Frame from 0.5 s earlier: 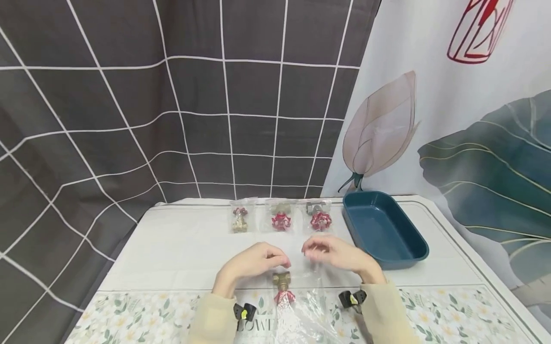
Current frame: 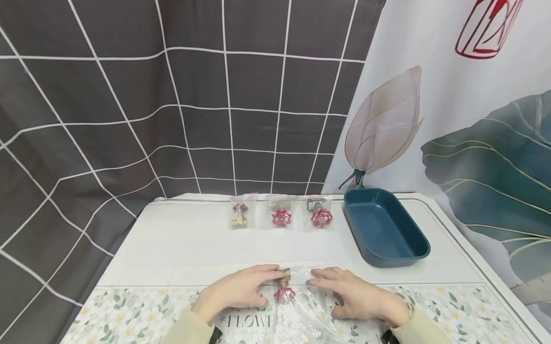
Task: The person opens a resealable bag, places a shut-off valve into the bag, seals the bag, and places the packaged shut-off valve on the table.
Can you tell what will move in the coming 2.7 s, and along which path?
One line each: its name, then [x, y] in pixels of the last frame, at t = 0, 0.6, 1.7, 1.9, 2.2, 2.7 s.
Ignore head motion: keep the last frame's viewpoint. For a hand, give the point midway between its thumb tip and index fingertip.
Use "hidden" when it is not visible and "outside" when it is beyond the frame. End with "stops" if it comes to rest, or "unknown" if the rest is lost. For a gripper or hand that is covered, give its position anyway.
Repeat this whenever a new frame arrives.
clear resealable bag containing a brass valve with red handle: [288, 293] [290, 292] [211, 209] [205, 205] [203, 210] [204, 215]
left hand: [282, 287] [292, 287] [208, 212] [202, 207] [198, 208] [197, 217]
right hand: [322, 299] [304, 286] [223, 209] [216, 208] [211, 213] [212, 222]

